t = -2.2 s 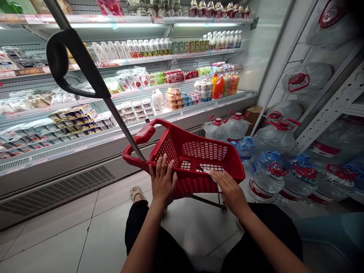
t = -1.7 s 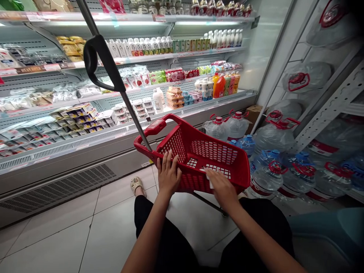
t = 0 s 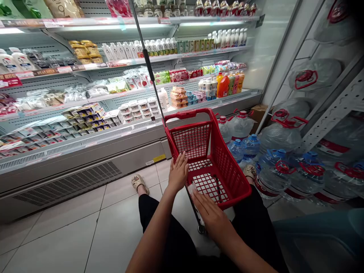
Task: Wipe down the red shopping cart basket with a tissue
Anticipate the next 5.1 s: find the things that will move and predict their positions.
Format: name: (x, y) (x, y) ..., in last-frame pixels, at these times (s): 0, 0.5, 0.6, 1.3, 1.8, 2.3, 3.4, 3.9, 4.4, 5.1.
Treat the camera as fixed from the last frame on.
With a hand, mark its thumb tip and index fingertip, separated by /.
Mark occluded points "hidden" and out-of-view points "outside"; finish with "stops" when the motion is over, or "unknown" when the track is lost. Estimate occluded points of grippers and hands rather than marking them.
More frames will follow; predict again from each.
small red shopping cart: (205, 161) (206, 160) (206, 159) (203, 155) (203, 153) (201, 151) (189, 151) (189, 152) (189, 153) (192, 148)
white tissue: (193, 190) (197, 190) (204, 196) (197, 194) (218, 183) (225, 173) (195, 169) (207, 147) (201, 160) (206, 168)
left hand: (188, 165)/(190, 155) (195, 172)/(196, 161) (195, 173)/(195, 160) (191, 170)/(192, 156) (201, 167)/(196, 153) (202, 177)/(202, 161) (200, 183)/(191, 161) (199, 184)/(191, 163) (193, 197)/(190, 171) (202, 178)/(199, 163)
right hand: (210, 212)/(193, 196) (214, 210)/(196, 196) (225, 213)/(206, 199) (216, 208)/(200, 195) (235, 194)/(221, 179) (248, 183)/(230, 173) (209, 176)/(196, 169) (219, 153)/(206, 146) (216, 166)/(203, 161) (221, 181)/(206, 171)

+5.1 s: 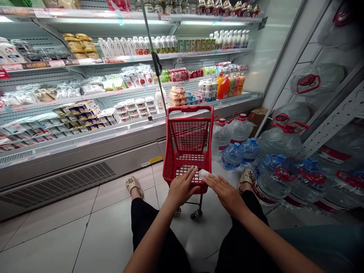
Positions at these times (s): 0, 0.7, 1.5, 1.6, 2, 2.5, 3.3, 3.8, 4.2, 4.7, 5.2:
small red shopping cart: (189, 152) (194, 149) (194, 150) (193, 150) (190, 152) (195, 152) (199, 153) (197, 154) (195, 152) stops
white tissue: (204, 174) (196, 175) (213, 172) (219, 172) (196, 179) (199, 162) (209, 158) (212, 153) (184, 171) (207, 155) (222, 147)
left hand: (199, 186)/(196, 169) (190, 176)/(189, 160) (196, 183)/(193, 166) (198, 183)/(192, 164) (179, 172)/(177, 158) (190, 178)/(182, 163) (191, 180)/(187, 167) (182, 180)/(186, 171) (179, 178)/(180, 169) (181, 176)/(183, 165) (196, 178)/(196, 164)
right hand: (219, 189)/(204, 179) (202, 188)/(191, 175) (221, 186)/(208, 175) (229, 182)/(215, 172) (208, 189)/(195, 181) (209, 171)/(197, 164) (219, 171)/(206, 161) (226, 162)/(213, 152) (201, 176)/(187, 170) (223, 160)/(209, 151) (235, 154)/(222, 144)

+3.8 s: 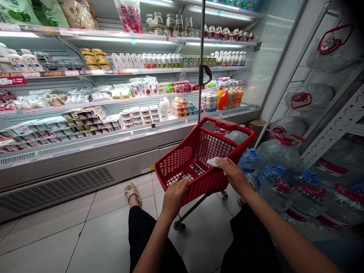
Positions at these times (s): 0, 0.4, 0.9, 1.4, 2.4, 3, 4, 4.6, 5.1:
white tissue: (214, 162) (187, 178) (209, 163) (224, 156) (206, 173) (196, 180) (199, 175) (216, 163) (211, 187)
left hand: (185, 187)/(189, 179) (182, 185)/(183, 176) (184, 183)/(186, 172) (199, 186)/(199, 171) (183, 185)/(181, 170) (184, 187)/(183, 173) (192, 195)/(190, 176) (192, 190)/(191, 177) (196, 194)/(196, 180)
right hand: (228, 171)/(215, 160) (203, 184)/(190, 177) (225, 169)/(211, 159) (237, 163)/(224, 153) (219, 175)/(204, 165) (208, 180)/(194, 170) (206, 188)/(193, 176) (223, 164)/(222, 157) (222, 194)/(210, 187)

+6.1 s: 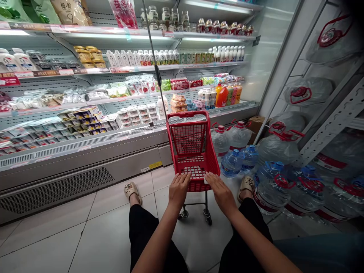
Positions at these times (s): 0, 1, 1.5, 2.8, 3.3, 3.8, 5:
small red shopping cart: (192, 153) (191, 156) (195, 156) (207, 160) stops
white tissue: (206, 179) (218, 181) (217, 174) (199, 160) (207, 164) (193, 162) (221, 165)
left hand: (188, 181)/(192, 173) (197, 181)/(202, 168) (204, 180)/(207, 165) (196, 171)/(199, 157) (187, 168)/(189, 155) (187, 172)/(191, 156) (187, 175)/(195, 160)
right hand: (216, 187)/(205, 176) (230, 196)/(217, 183) (227, 185)/(217, 171) (193, 171)/(189, 158) (214, 171)/(205, 159) (194, 166)/(187, 157) (226, 175)/(218, 163)

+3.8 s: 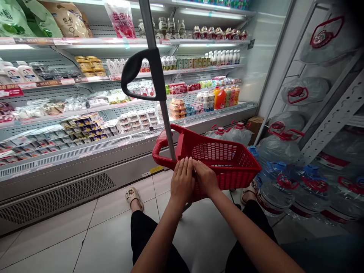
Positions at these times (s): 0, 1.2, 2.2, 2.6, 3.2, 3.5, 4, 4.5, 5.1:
small red shopping cart: (209, 163) (207, 163) (209, 161) (205, 161) (200, 160) (199, 160) (195, 161) (189, 159) (186, 160)
white tissue: (195, 165) (222, 167) (202, 163) (222, 167) (222, 170) (226, 173) (225, 176) (212, 181) (223, 174)
left hand: (188, 175)/(192, 159) (188, 179)/(196, 163) (191, 176)/(195, 157) (187, 176)/(194, 159) (189, 178)/(196, 161) (197, 181)/(203, 163) (190, 178)/(194, 160) (198, 183)/(200, 167) (197, 186)/(193, 171)
right hand: (196, 169)/(188, 161) (228, 177)/(219, 166) (201, 173)/(194, 160) (228, 176)/(218, 164) (231, 178)/(220, 166) (232, 182)/(223, 169) (235, 185)/(224, 173) (220, 191)/(209, 177) (232, 186)/(218, 177)

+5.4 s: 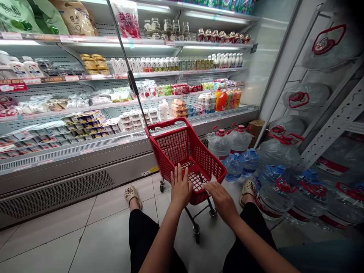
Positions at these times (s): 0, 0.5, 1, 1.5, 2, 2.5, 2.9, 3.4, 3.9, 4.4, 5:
small red shopping cart: (185, 160) (186, 162) (189, 164) (191, 163) (193, 165) (194, 164) (195, 162) (195, 163) (192, 165) stops
white tissue: (210, 184) (213, 185) (206, 196) (200, 197) (202, 184) (206, 174) (189, 182) (192, 177) (215, 165) (238, 155) (235, 156)
left hand: (190, 182)/(188, 168) (183, 185)/(187, 172) (188, 191)/(189, 176) (193, 189)/(194, 175) (185, 191)/(187, 176) (184, 195)/(181, 178) (193, 193)/(184, 174) (190, 188)/(183, 171) (180, 183)/(177, 171) (200, 187)/(198, 171) (205, 189)/(202, 172)
right hand: (216, 195)/(202, 185) (223, 193)/(210, 183) (217, 202)/(204, 194) (202, 201)/(194, 195) (210, 190)/(198, 184) (214, 184)/(202, 177) (195, 195)/(184, 188) (196, 187)/(186, 180) (222, 173)/(208, 164) (245, 169)/(230, 158) (242, 167)/(228, 157)

